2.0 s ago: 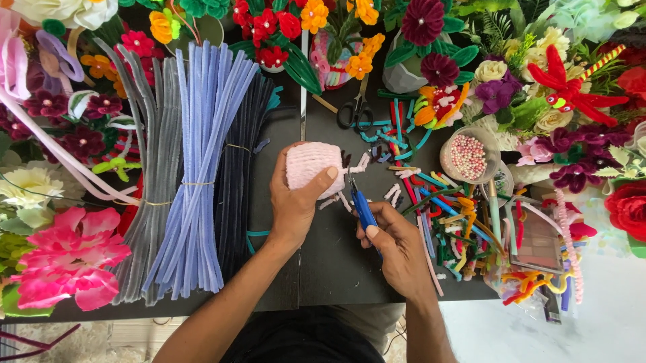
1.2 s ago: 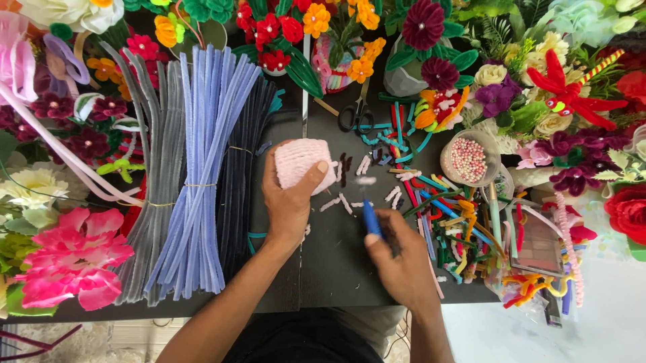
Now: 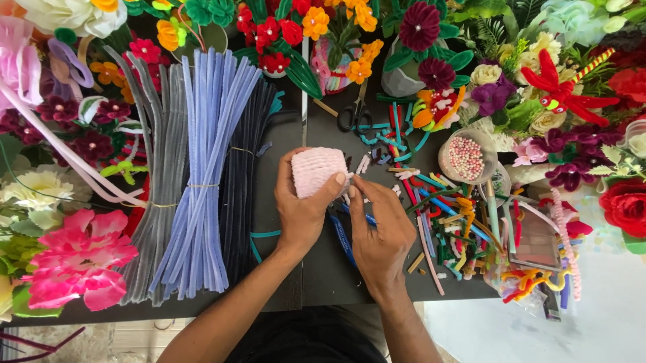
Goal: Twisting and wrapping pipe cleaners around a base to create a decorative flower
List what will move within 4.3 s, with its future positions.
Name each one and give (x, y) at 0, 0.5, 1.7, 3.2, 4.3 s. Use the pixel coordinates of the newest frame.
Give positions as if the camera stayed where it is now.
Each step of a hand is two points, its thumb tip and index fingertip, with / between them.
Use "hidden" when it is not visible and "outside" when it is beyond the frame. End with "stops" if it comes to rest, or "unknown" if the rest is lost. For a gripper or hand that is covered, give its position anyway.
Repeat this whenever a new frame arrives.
pink woven pipe cleaner pot: (319, 171) (325, 175) (340, 181) (340, 196) (346, 188)
left hand: (347, 177)/(312, 152) (354, 184)/(319, 156) (357, 187)/(333, 148) (342, 198)/(333, 178) (356, 200)/(334, 163)
right hand: (356, 189)/(355, 175) (358, 184)/(355, 178) (366, 186)/(359, 194) outside (374, 346)/(374, 348)

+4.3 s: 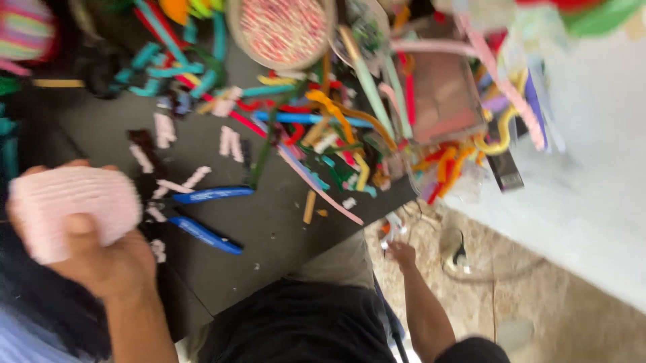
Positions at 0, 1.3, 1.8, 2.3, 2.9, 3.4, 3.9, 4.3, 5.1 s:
pink woven pipe cleaner pot: (76, 210) (54, 230) (83, 227) (53, 222) (40, 242) (78, 241) (98, 227) (111, 231) (90, 207)
twisted light pink pipe cleaner: (502, 83) (502, 83) (502, 83) (502, 83) (502, 83) (502, 83) (502, 83) (502, 83) (477, 49)
left hand: (82, 226)/(38, 185) (6, 232)/(53, 188) outside/(80, 190) (64, 239)/(52, 185) (103, 259)/outside (148, 254)/(66, 181) (152, 245)/(85, 176) (176, 240)/(112, 176) (158, 229)/(67, 167)

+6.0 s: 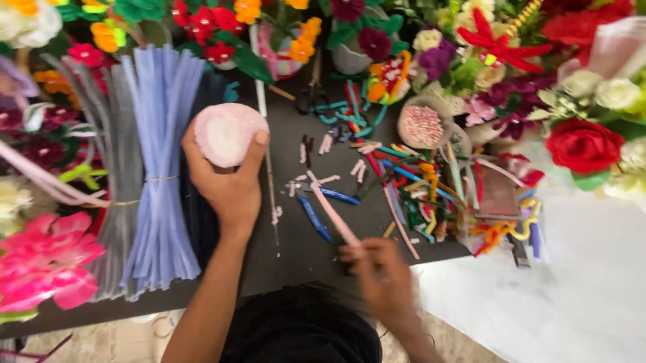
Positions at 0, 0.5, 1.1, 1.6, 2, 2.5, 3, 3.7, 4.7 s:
pink woven pipe cleaner pot: (230, 135) (188, 194) (263, 196) (235, 307) (274, 196) (275, 174) stops
twisted light pink pipe cleaner: (334, 215) (260, 238) (297, 159) (310, 132) (315, 147) (324, 161) (275, 179) (289, 186) (278, 178)
left hand: (259, 132)/(209, 119) (206, 211)/(148, 164) (285, 199)/(246, 172) (239, 301)/(233, 284) (308, 201)/(265, 163) (302, 186)/(256, 137) (265, 166)/(288, 167) (249, 138)/(263, 142) (210, 118)/(208, 115)
right hand: (360, 257)/(361, 249) (259, 215)/(257, 225) (309, 185)/(303, 191) (325, 168)/(318, 175) (327, 184)/(322, 185) (333, 205)/(335, 205) (298, 218)/(297, 216) (307, 238)/(308, 244) (331, 252)/(335, 264)

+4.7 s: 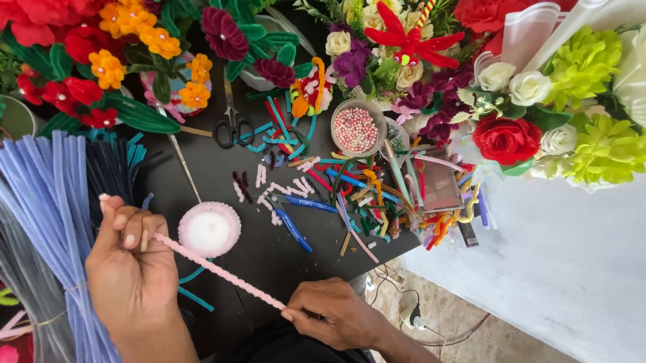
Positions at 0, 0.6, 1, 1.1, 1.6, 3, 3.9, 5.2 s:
twisted light pink pipe cleaner: (207, 264) (234, 233) (336, 157) (332, 157) (320, 144) (337, 165) stops
hot pink-red pipe cleaner: (320, 182) (320, 182) (320, 182) (320, 182) (320, 182) (308, 215) (316, 207) (310, 194)
left hand: (115, 203)/(112, 201) (166, 207)/(180, 185) (242, 240)/(232, 205) (262, 251)/(253, 218) (280, 265)/(284, 247) (279, 212)/(288, 209) (272, 172)/(286, 166) outside
right hand: (286, 311)/(293, 319) (318, 289)/(319, 285) (380, 223)/(387, 223) (375, 215)/(388, 205) (325, 181)/(329, 181) (311, 247)/(307, 246) (326, 226)/(316, 226) (308, 220)/(299, 233)

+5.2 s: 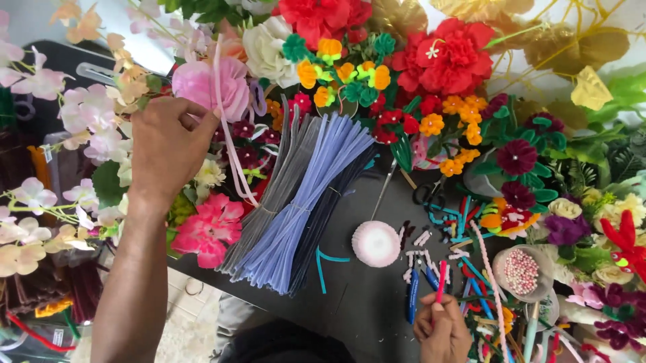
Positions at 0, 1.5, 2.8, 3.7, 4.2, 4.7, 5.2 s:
hot pink-red pipe cleaner: (441, 282) (429, 284) (411, 292) (399, 277) (392, 284) (392, 286) (389, 273)
thin green floral wire: hidden hidden (331, 308) (288, 320) (307, 318) (302, 316) (295, 320)
left hand: (213, 113)/(209, 122) (304, 240)/(311, 239) (406, 259)/(404, 267) (377, 303)/(375, 307) (373, 259)/(371, 267) (370, 265)/(367, 271) (372, 285)/(368, 290)
right hand: (437, 301)/(421, 303) (444, 305)/(425, 295) (409, 297)/(412, 285) (431, 257)/(419, 253) (421, 319)/(411, 323) (424, 308)/(421, 314) (416, 252)/(410, 256)

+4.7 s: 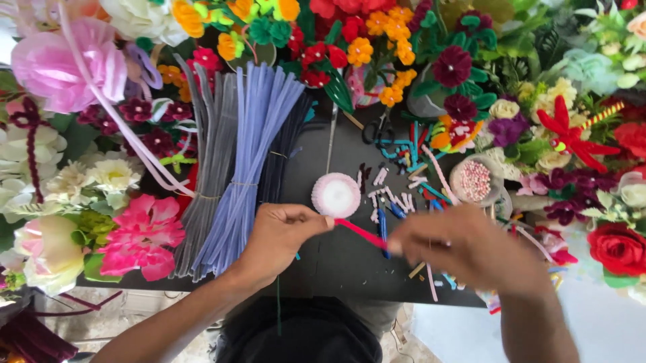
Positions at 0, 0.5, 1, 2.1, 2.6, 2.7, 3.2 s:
hot pink-red pipe cleaner: (361, 233) (356, 220) (360, 241) (360, 246) (348, 235) (359, 242) (351, 237)
left hand: (333, 221)/(333, 227) (341, 239)/(337, 245) (346, 260)/(337, 265) (339, 257)/(328, 264) (330, 238)/(321, 247) (338, 254)/(330, 263) (332, 240)/(328, 247)
right hand: (392, 249)/(391, 255) (375, 194)/(369, 201) (370, 214)/(368, 221) (365, 225)/(366, 232) (362, 230)/(364, 239) (362, 217)/(361, 225) (362, 232)/(362, 241)

